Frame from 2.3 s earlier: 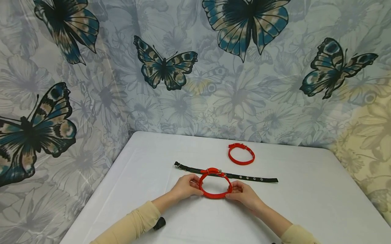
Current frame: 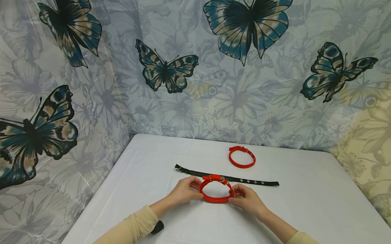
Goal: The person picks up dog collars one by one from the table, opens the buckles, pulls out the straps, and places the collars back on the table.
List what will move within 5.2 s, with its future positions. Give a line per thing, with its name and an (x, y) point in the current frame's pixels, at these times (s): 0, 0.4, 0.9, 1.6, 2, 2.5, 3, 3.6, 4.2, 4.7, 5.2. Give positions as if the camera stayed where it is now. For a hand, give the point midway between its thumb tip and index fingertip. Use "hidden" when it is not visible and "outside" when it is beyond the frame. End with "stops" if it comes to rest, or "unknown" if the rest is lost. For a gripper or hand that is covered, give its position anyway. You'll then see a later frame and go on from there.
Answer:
right hand: (234, 196) (234, 197) (236, 193) (236, 194) (236, 194) (234, 190) stops

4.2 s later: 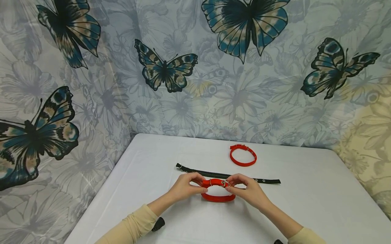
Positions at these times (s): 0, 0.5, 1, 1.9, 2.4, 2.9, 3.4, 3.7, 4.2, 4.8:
right hand: (232, 186) (232, 187) (232, 187) (226, 187) (226, 186) (226, 186) (228, 185) (224, 184) (222, 184) (225, 180)

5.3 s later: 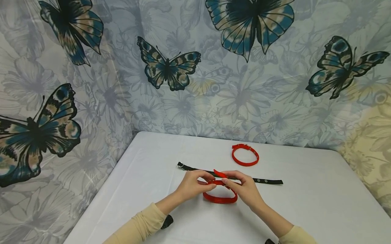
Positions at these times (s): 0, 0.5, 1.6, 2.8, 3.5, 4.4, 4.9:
red dog collar: (220, 191) (218, 198) (214, 202) stops
right hand: (228, 177) (231, 175) (228, 176) (227, 186) (226, 192) stops

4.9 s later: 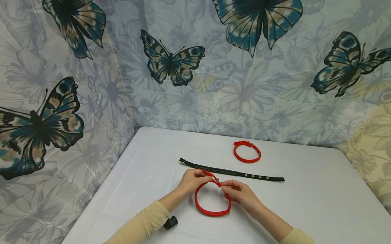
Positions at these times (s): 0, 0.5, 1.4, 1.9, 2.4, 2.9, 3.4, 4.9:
red dog collar: (213, 197) (214, 198) (215, 199) (216, 199) (218, 200) (219, 200) (220, 201) (223, 203)

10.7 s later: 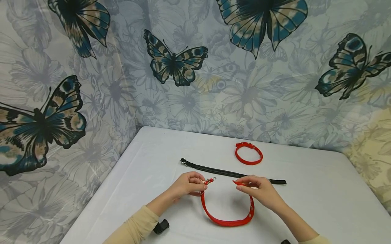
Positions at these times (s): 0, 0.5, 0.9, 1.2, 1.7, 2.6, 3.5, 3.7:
red dog collar: (228, 211) (228, 197) (230, 188) (232, 189) stops
left hand: (211, 186) (202, 176) (194, 173) (193, 174) (192, 178) (189, 178) (193, 179) (201, 179)
right hand: (242, 186) (265, 179) (277, 179) (278, 183) (282, 192) (284, 203) (282, 201) (278, 198)

